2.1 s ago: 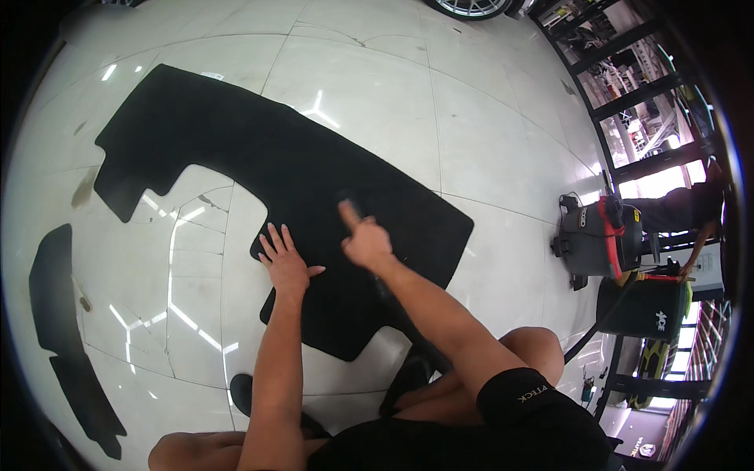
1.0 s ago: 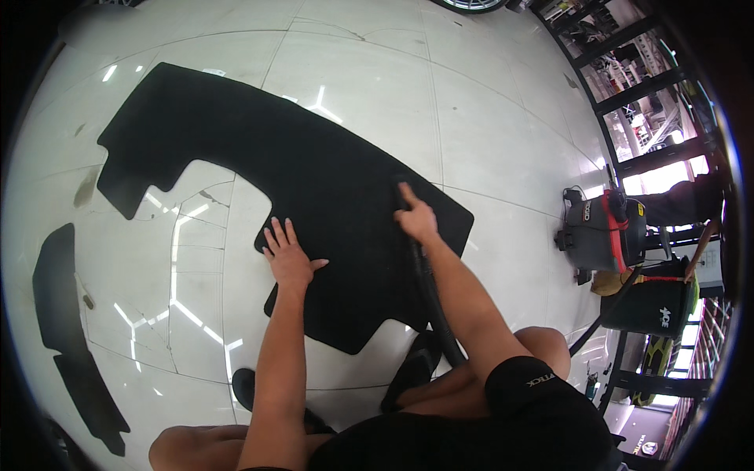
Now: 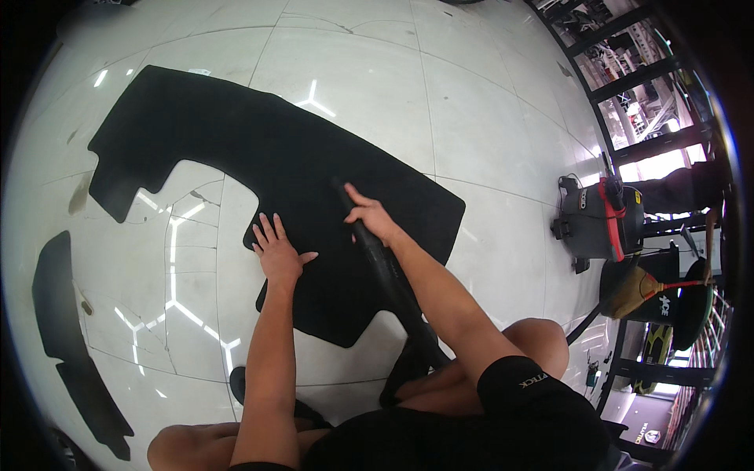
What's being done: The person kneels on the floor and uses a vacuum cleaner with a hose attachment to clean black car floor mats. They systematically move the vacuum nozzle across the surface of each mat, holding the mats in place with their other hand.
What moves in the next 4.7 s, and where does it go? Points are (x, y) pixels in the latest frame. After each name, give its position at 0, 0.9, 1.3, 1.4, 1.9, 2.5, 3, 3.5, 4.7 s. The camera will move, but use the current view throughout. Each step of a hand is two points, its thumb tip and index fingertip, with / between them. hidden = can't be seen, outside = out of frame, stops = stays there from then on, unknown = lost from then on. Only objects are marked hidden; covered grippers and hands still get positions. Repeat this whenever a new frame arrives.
black vacuum hose with nozzle: (364, 228) (382, 192) (403, 223) (442, 214) (403, 237) (376, 249) (356, 236) (347, 253) (377, 260)
large black car floor mat: (287, 171) (287, 171) (294, 156) (289, 144) (299, 171) stops
right hand: (364, 211)/(368, 181) (364, 175)/(370, 148) (386, 223)/(353, 198) (423, 215)/(388, 187) (391, 235)/(375, 193) (363, 245)/(344, 211) (343, 230)/(332, 195) (336, 241)/(325, 205) (364, 254)/(352, 216)

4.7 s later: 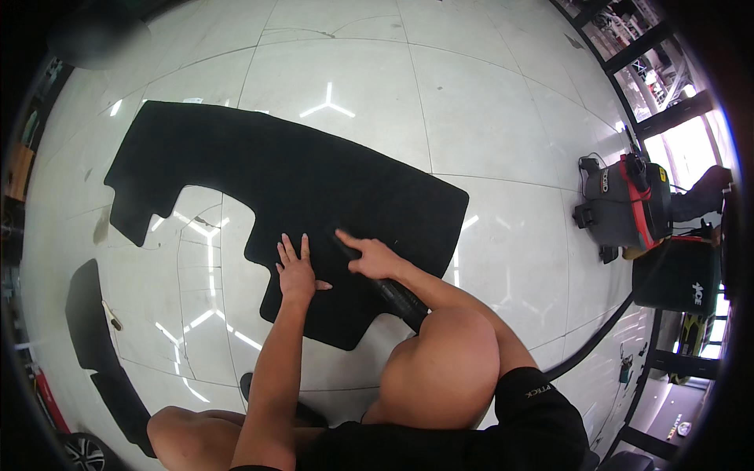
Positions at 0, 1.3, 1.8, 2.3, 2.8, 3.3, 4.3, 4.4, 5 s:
black vacuum hose with nozzle: (372, 268) (389, 258) (394, 223) (384, 231) (385, 252) (435, 259) (422, 264) (420, 268) (396, 281)
left hand: (328, 289)/(302, 233) (331, 285)/(302, 229) (330, 285)/(300, 230) (331, 284)/(301, 229) (316, 299)/(290, 247) (371, 193)/(366, 186) (373, 211)/(373, 218) (373, 216)/(373, 223) (361, 240)/(358, 237)
right hand: (357, 263)/(344, 226) (367, 255)/(352, 219) (385, 199)/(387, 173) (372, 218)/(372, 180) (376, 254)/(367, 207) (435, 265)/(425, 221) (424, 265)/(409, 224) (422, 268)/(404, 228) (396, 282)/(381, 241)

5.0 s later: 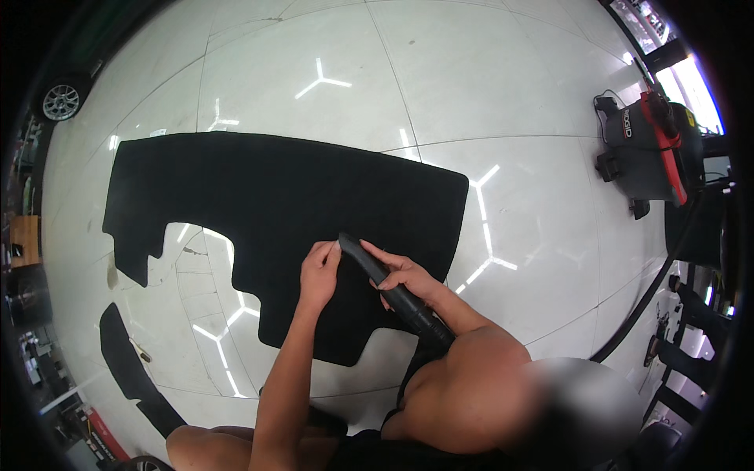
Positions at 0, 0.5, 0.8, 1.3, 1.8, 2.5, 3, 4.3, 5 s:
black vacuum hose with nozzle: (386, 283) (424, 241) (390, 288) (402, 277) (394, 269) (372, 314) (391, 270) (399, 313) (406, 314)
left hand: (341, 243)/(340, 238) (344, 305)/(298, 253) (352, 303)/(301, 253) (354, 300)/(302, 250) (353, 301)/(302, 251) (347, 298)/(301, 255) (356, 300)/(307, 251) unknown
right hand: (384, 286)/(364, 238) (395, 225)/(401, 185) (371, 284)/(356, 244) (381, 274)/(370, 231) (373, 272)/(367, 227) (360, 315)/(335, 281) (370, 273)/(355, 231) (385, 321)/(369, 281) (398, 328)/(376, 294)

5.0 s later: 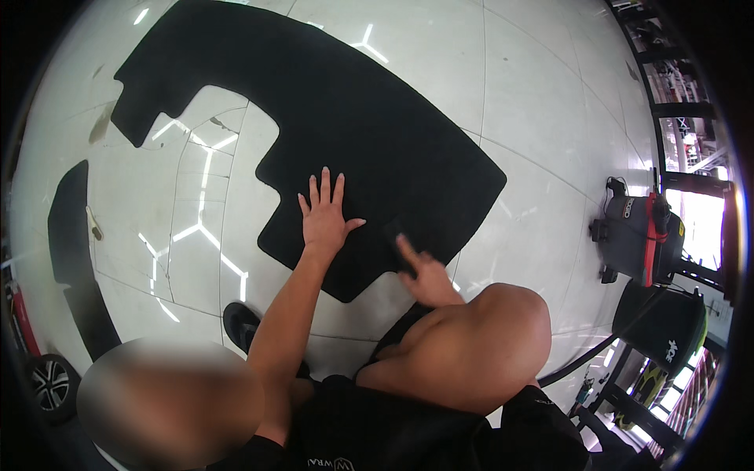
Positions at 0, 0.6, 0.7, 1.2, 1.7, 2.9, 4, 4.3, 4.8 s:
black vacuum hose with nozzle: (416, 271) (417, 259) (413, 264) (413, 246) (427, 217) (414, 267) (451, 255) (394, 281) (392, 278)
left hand: (361, 221)/(339, 175) (360, 237)/(335, 175) unknown
right hand: (402, 283)/(396, 242) (402, 261)/(406, 219) (399, 271)/(391, 228) (394, 241)/(388, 201) (407, 210)/(413, 173) (400, 267)/(405, 225) (440, 255)/(453, 224) (394, 275)/(398, 235) (386, 278)/(385, 235)

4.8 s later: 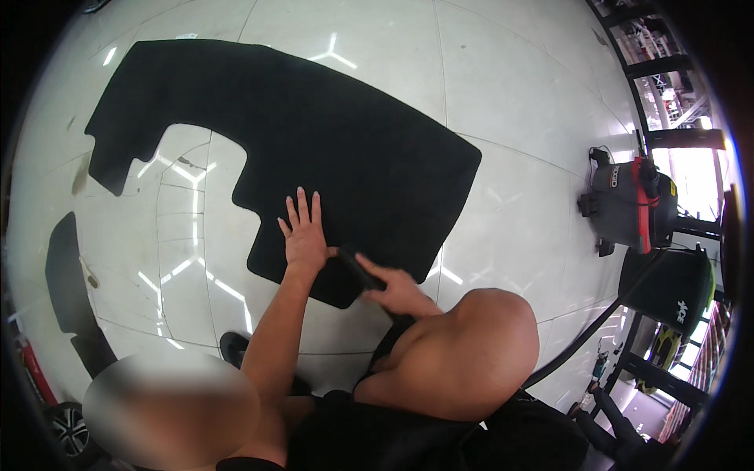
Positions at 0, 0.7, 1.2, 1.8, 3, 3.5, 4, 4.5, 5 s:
black vacuum hose with nozzle: (378, 288) (440, 264) (457, 274) (466, 289) (461, 276) (417, 293) (451, 284) (435, 303) (460, 304)
left hand: (340, 253)/(314, 191) (399, 232)/(398, 218) (393, 213)/(387, 214) (403, 220)/(400, 220) (395, 247)/(385, 190) (378, 275)/(375, 206) (379, 276)/(377, 208) unknown
right hand: (372, 290)/(365, 247) (441, 264)/(447, 227) (456, 270)/(461, 239) (464, 285)/(471, 251) (461, 264)/(462, 235) (405, 294)/(406, 254) (434, 288)/(438, 248) (428, 303)/(423, 263) (448, 311)/(438, 272)

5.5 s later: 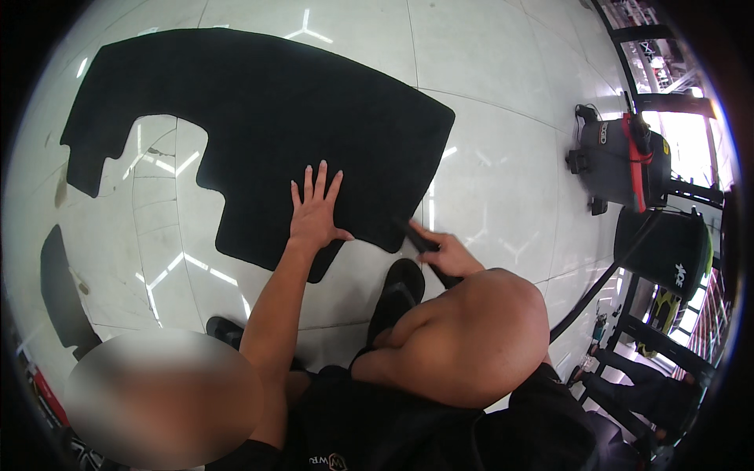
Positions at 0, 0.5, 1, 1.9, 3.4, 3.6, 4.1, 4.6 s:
black vacuum hose with nozzle: (434, 256) (432, 255) (430, 258) (478, 203) (464, 227) (465, 222) (473, 210) (456, 230)
right hand: (421, 265)/(409, 225) (421, 260)/(409, 219) (417, 263)/(405, 223) (450, 191)/(453, 157) (451, 233)/(430, 189) (453, 229)/(431, 190) (462, 207)/(457, 172) (444, 234)/(439, 192)

